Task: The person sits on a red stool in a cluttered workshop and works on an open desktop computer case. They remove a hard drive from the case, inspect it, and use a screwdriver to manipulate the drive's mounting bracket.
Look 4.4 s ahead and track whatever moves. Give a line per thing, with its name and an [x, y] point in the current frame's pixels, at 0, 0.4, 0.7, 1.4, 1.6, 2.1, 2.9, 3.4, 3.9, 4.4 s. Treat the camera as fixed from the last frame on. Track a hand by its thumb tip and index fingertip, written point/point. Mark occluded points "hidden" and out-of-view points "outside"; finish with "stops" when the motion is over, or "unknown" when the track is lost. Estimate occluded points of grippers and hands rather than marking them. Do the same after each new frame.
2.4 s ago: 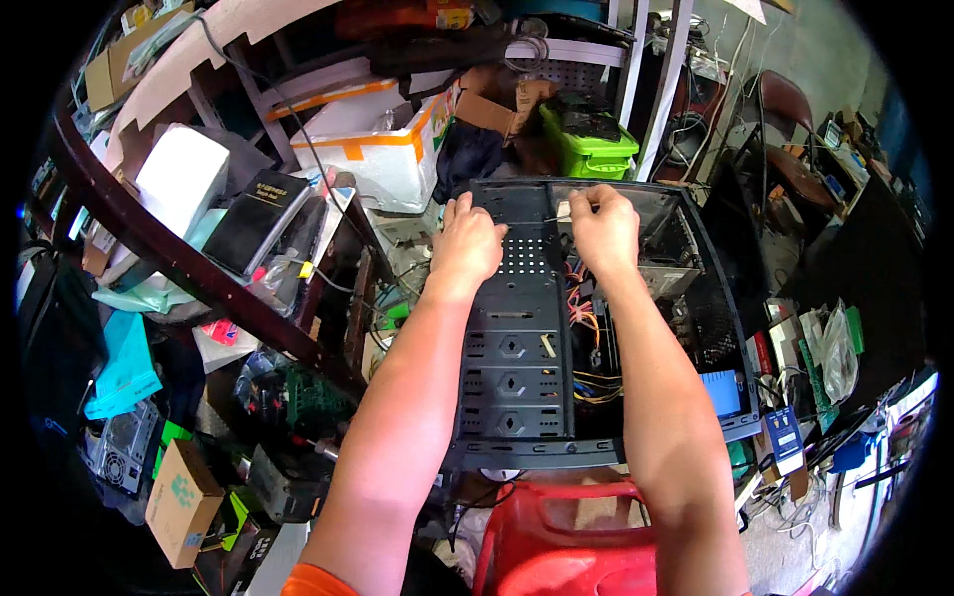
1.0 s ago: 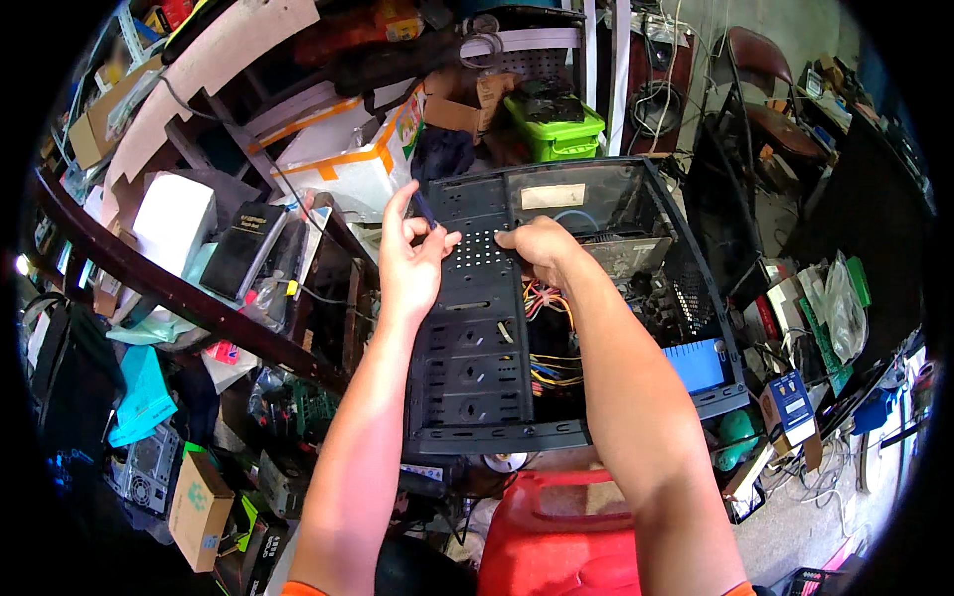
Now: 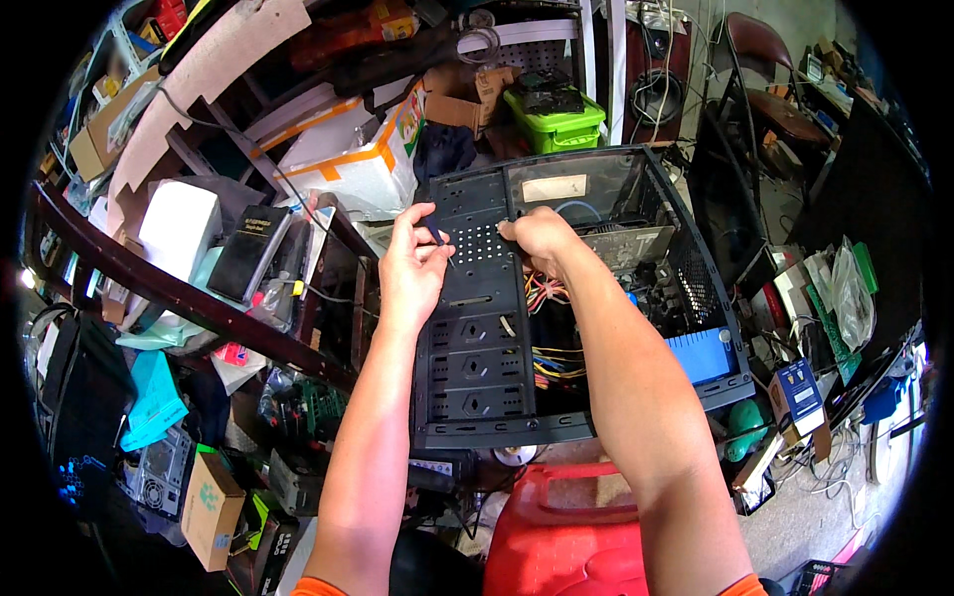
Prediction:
right hand: [499, 230]/[499, 233] [497, 223]/[499, 233] [496, 226]/[497, 230] [498, 224]/[494, 233] [497, 227]/[490, 230] [499, 221]/[491, 226] [517, 229]/[503, 226] [516, 240]/[504, 230] [513, 242]/[498, 232] [511, 230]/[496, 231]

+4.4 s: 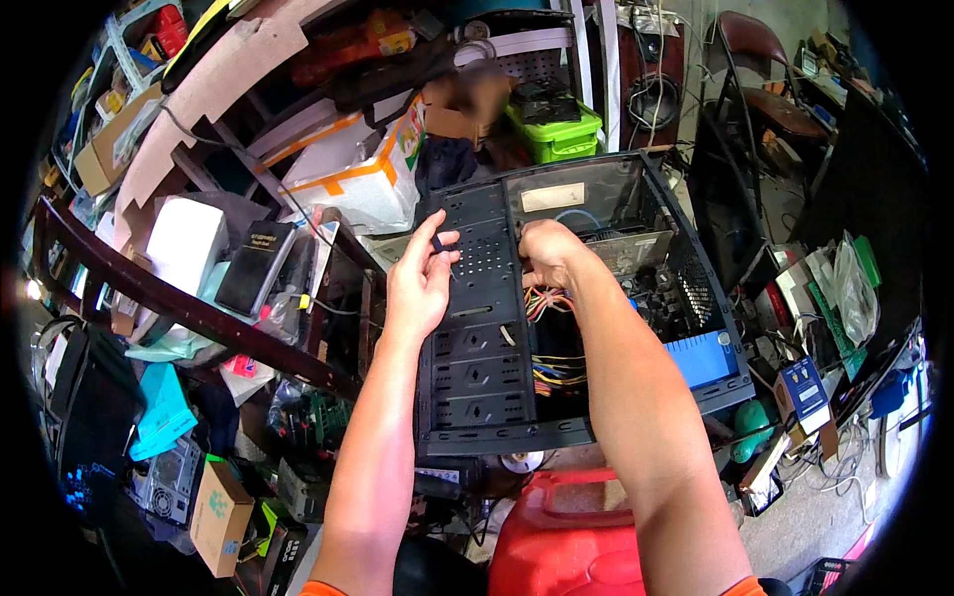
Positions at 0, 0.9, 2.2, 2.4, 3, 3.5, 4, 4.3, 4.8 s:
black 2.5-inch SSD with white label: hidden hidden hidden hidden hidden [594, 270] [702, 443] [696, 527] [682, 595]
small black-handled screwdriver: [441, 250] [437, 254] [441, 250] [442, 250] [433, 251] [439, 238] [421, 230] [456, 327] outside
left hand: [455, 252]/[441, 215] [450, 249]/[432, 223] [452, 248]/[440, 214] [448, 249]/[437, 216] [450, 245]/[438, 213] [454, 239]/[434, 202] [419, 214]/[409, 201] [452, 291]/[468, 280] [600, 591]/[618, 573]
right hand: [511, 241]/[497, 242] [508, 244]/[496, 244] [507, 245]/[494, 245] [508, 246]/[497, 249] [523, 231]/[525, 237] [645, 268]/[619, 238] [765, 442]/[746, 395] [770, 500]/[752, 465] [721, 558]/[704, 542]

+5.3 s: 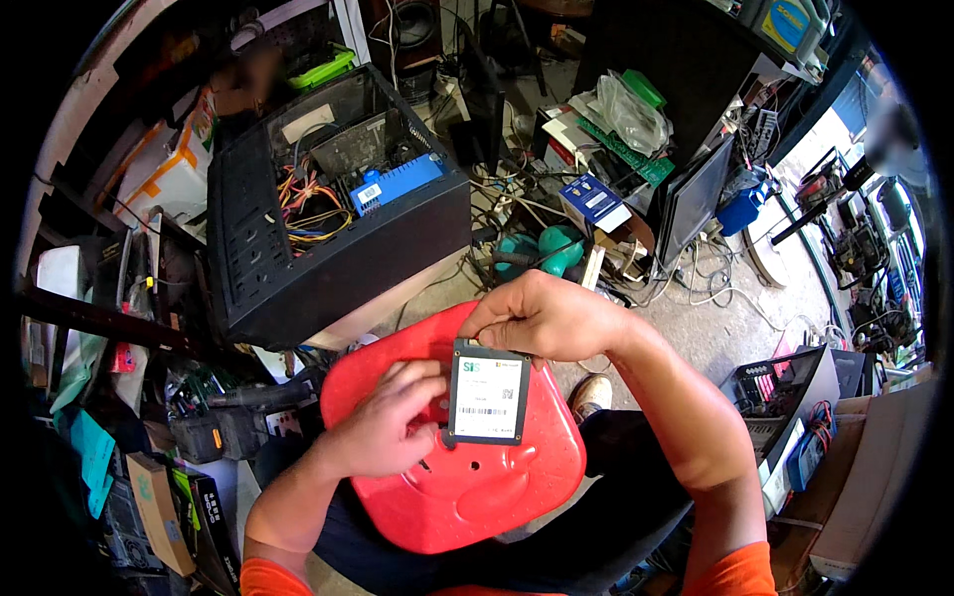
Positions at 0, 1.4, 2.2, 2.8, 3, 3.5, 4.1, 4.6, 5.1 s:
black 2.5-inch SSD with white label: [487, 393] [476, 371] [471, 371] [468, 372] [469, 371] [468, 370] [432, 360] [453, 380] [462, 388]
left hand: [441, 427]/[451, 385] [442, 375]/[462, 365] [434, 366]/[455, 367] [433, 368]/[453, 364] [435, 371]/[454, 362] [443, 368]/[449, 333] [432, 383]/[462, 334] [454, 407]/[477, 370] [465, 405]/[488, 370]
right hand: [481, 343]/[468, 339] [521, 372]/[506, 363] [515, 373]/[500, 365] [512, 375]/[498, 369] [512, 375]/[498, 368] [495, 403]/[489, 365] [529, 367]/[522, 346] [503, 388]/[508, 347] [499, 395]/[498, 364]

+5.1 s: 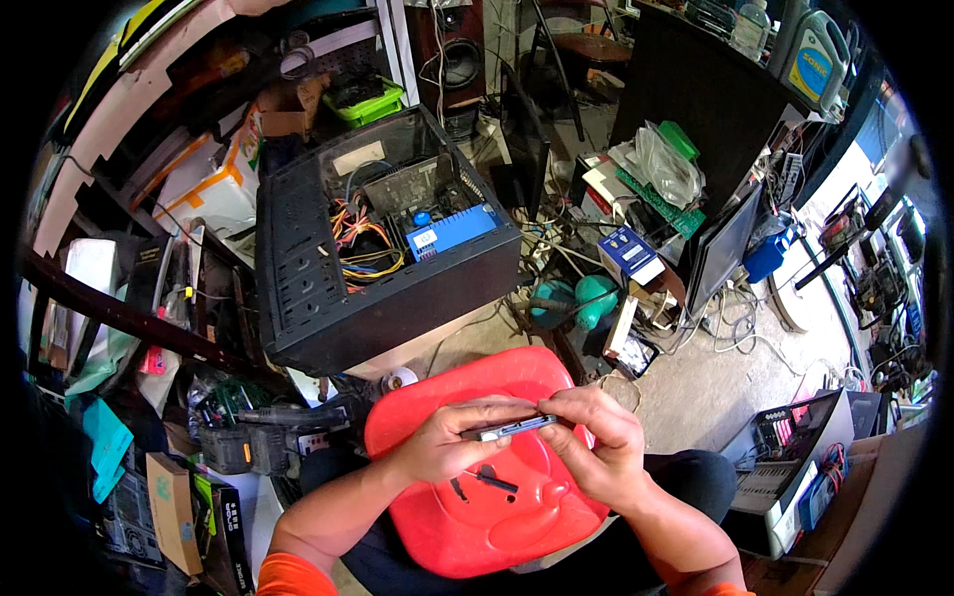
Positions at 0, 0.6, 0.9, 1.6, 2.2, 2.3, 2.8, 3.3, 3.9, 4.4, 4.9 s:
black 2.5-inch SSD with white label: [508, 426] [510, 427] [507, 431] [534, 416] [532, 419] [532, 419] [529, 415] [526, 410] [521, 412] [515, 412] [519, 419]
left hand: [508, 442]/[533, 411] [507, 442]/[534, 412] [499, 434]/[529, 400] [503, 433]/[503, 411] [490, 423]/[499, 424] [490, 422]/[499, 424] [488, 415]/[496, 418] [481, 403]/[492, 410] [481, 402]/[493, 409] [494, 403]/[508, 384] [521, 438]/[528, 392]
right hand: [543, 434]/[545, 407] [544, 431]/[542, 407] [541, 434]/[539, 404] [568, 386]/[553, 390] [567, 387]/[549, 386] [568, 388]/[548, 386] [567, 386]/[547, 381] [567, 384]/[545, 373] [563, 390]/[541, 380] [551, 403]/[531, 392] [537, 414]/[527, 389]

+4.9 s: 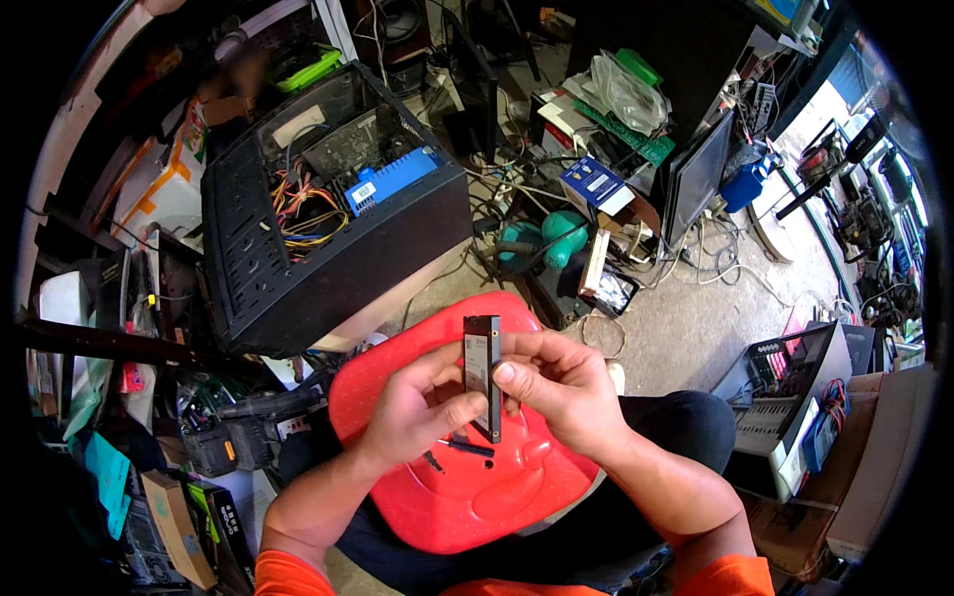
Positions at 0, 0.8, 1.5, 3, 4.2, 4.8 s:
black 2.5-inch SSD with white label: [481, 377] [470, 374] [453, 363] [456, 364] [461, 375] [452, 373]
left hand: [485, 399]/[491, 345] [486, 423]/[483, 336] [468, 403]/[438, 305] [450, 388]/[469, 330] [486, 435]/[491, 374] [477, 427]/[478, 371]
right hand: [499, 369]/[487, 342] [485, 390]/[478, 354] [488, 408]/[473, 380] [505, 392]/[495, 364] [500, 413]/[479, 394] [499, 436]/[481, 409]

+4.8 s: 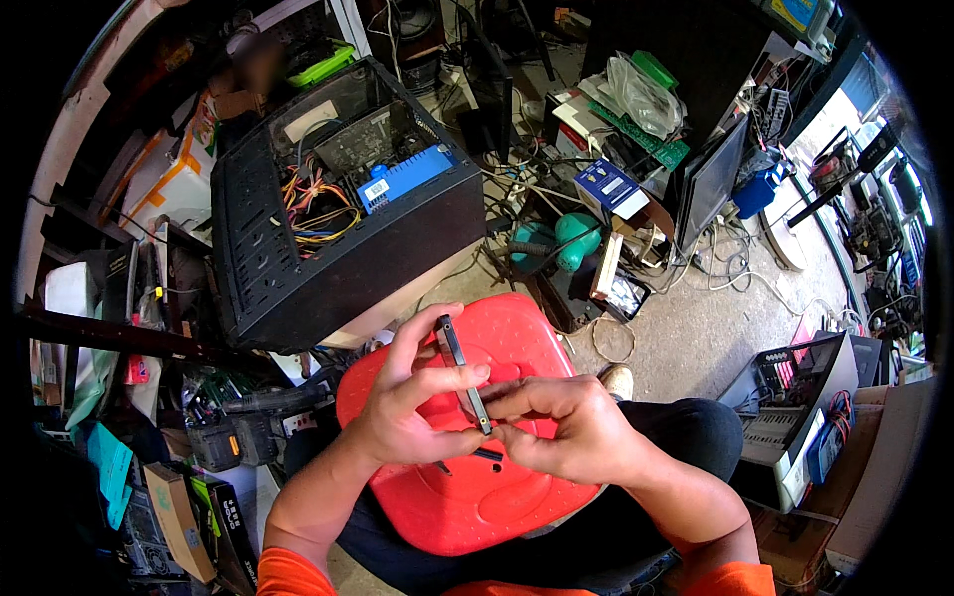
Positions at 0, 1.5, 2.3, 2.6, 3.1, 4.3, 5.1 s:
black 2.5-inch SSD with white label: [464, 375] [477, 386] [463, 386] [462, 387] [461, 386] [439, 356] [432, 351]
left hand: [487, 431]/[490, 375] [487, 427]/[475, 321] [466, 428]/[457, 325] [462, 422]/[457, 328] [461, 422]/[456, 328] [451, 381]/[426, 309] [434, 367]/[424, 308]
right hand: [508, 441]/[492, 413] [511, 419]/[499, 409] [489, 429]/[489, 418] [492, 431]/[490, 422] [488, 430]/[486, 421] [470, 397]/[471, 383] [452, 385]/[461, 372]

